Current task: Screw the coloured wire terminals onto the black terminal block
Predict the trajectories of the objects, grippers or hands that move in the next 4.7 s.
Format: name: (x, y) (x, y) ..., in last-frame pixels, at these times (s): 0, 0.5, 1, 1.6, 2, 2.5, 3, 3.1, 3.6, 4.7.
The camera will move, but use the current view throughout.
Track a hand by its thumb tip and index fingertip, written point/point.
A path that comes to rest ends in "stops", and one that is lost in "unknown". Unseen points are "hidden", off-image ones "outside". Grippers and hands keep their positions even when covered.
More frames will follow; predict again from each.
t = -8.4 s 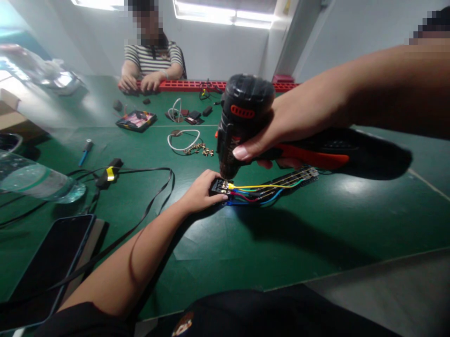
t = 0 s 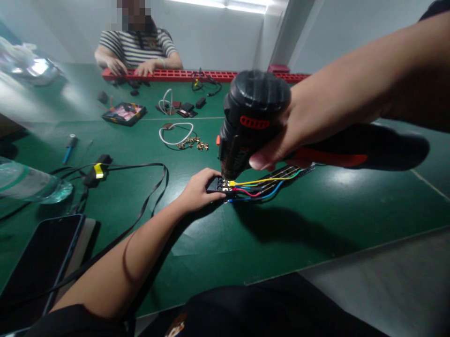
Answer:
black and orange cordless drill: hidden hidden (371, 196) (366, 193) (371, 192) (379, 189) (392, 184) (392, 184) hidden hidden
black terminal block with wired strip: (219, 185) (221, 184) (223, 184) (222, 180) (223, 179) (223, 179) (224, 175) (224, 175) (226, 176) (227, 179)
blue wire with ring terminal: (257, 199) (257, 199) (257, 199) (257, 199) (257, 199) (257, 199) (257, 199) (257, 199) (230, 192) (232, 202)
left hand: (225, 194)/(223, 176) (224, 193)/(224, 175) (221, 190)/(225, 177) (219, 185)/(225, 178) (218, 185)/(225, 178) (219, 184)/(226, 177) (218, 180)/(225, 173) (218, 180)/(225, 172) (220, 181)/(225, 175) (222, 183)/(226, 176)

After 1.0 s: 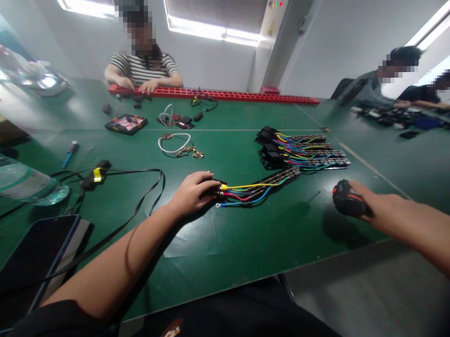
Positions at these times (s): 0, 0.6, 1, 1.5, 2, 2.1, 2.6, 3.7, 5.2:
black and orange cordless drill: (348, 200) (345, 199) (347, 196) (351, 193) (356, 187) (356, 187) hidden hidden hidden
blue wire with ring terminal: (247, 204) (247, 204) (247, 204) (247, 204) (247, 204) (247, 204) (223, 197) (224, 206) (223, 208)
left hand: (214, 195)/(219, 183) (212, 190)/(218, 184) (211, 191)/(219, 184) (212, 190)/(219, 183) (211, 186)/(219, 179) (211, 186)/(218, 179) (213, 187)/(218, 181) (215, 189)/(219, 182) (217, 182)/(221, 181)
right hand: (354, 205)/(355, 182) (351, 197)/(356, 192) unknown

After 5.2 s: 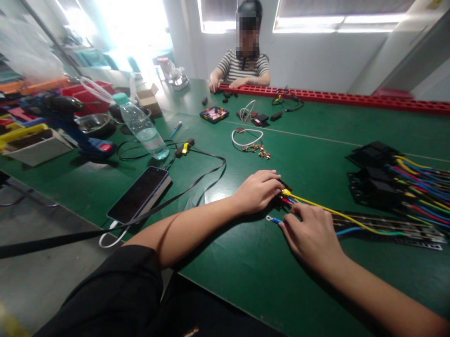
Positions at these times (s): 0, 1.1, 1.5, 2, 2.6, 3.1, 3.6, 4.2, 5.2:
black terminal block with wired strip: (281, 195) (281, 195) (278, 192) (273, 189) stops
blue wire with ring terminal: (276, 221) (279, 218) (280, 220) (275, 223) (273, 225) (272, 229) stops
left hand: (279, 190)/(283, 191) (279, 191)/(282, 191) (276, 192)/(281, 182) (256, 170)/(261, 167) (251, 168)/(261, 156) (253, 165)/(261, 156) (254, 165)/(264, 153) (254, 166)/(257, 162) (257, 168)/(253, 169)
right hand: (283, 220)/(288, 222) (285, 218)/(289, 220) (287, 221)/(287, 225) (284, 222)/(285, 228) (281, 223)/(285, 232) (281, 227)/(285, 233) stops

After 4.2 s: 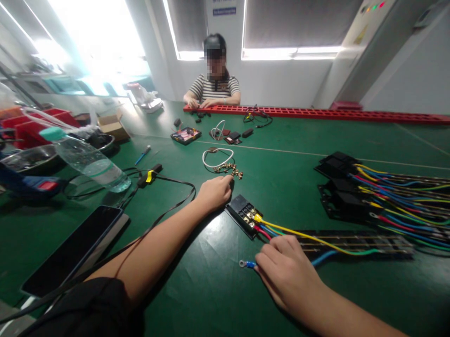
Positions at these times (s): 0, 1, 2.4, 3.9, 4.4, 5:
blue wire with ring terminal: (251, 265) (250, 265) (254, 254) (258, 234) (259, 233) (261, 228)
left hand: (228, 187)/(232, 182) (231, 189)/(227, 190) (228, 182)/(231, 181) (247, 219)/(257, 216) (250, 223)/(259, 220) (251, 224)/(259, 221)
right hand: (259, 263)/(264, 272) (258, 264)/(262, 272) (268, 258)/(262, 259) (270, 250)/(258, 242) (269, 252)/(258, 239) (271, 250)/(261, 235)

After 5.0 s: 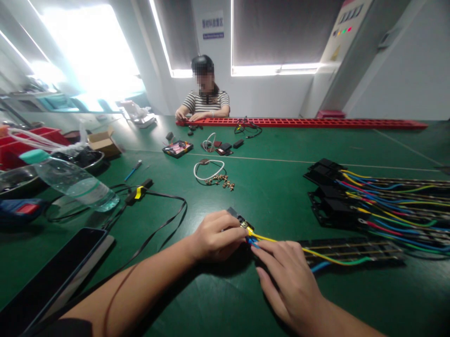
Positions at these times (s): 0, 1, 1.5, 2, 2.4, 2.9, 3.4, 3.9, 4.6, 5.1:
left hand: (242, 239)/(249, 234) (242, 241)/(250, 236) (241, 243)/(250, 235) (242, 242)/(250, 235) (243, 243)/(251, 235) (245, 245)/(254, 234) (242, 233)/(249, 219) (234, 223)/(235, 214) (235, 233)/(236, 222) (233, 236)/(235, 225)
right hand: (264, 265)/(252, 249) (264, 265)/(253, 252) (265, 266)/(253, 252) (265, 267)/(254, 253) (265, 266)/(254, 252) (263, 265)/(253, 251) (260, 263)/(253, 245) (266, 258)/(252, 241) (266, 257)/(256, 249) (267, 250)/(265, 250)

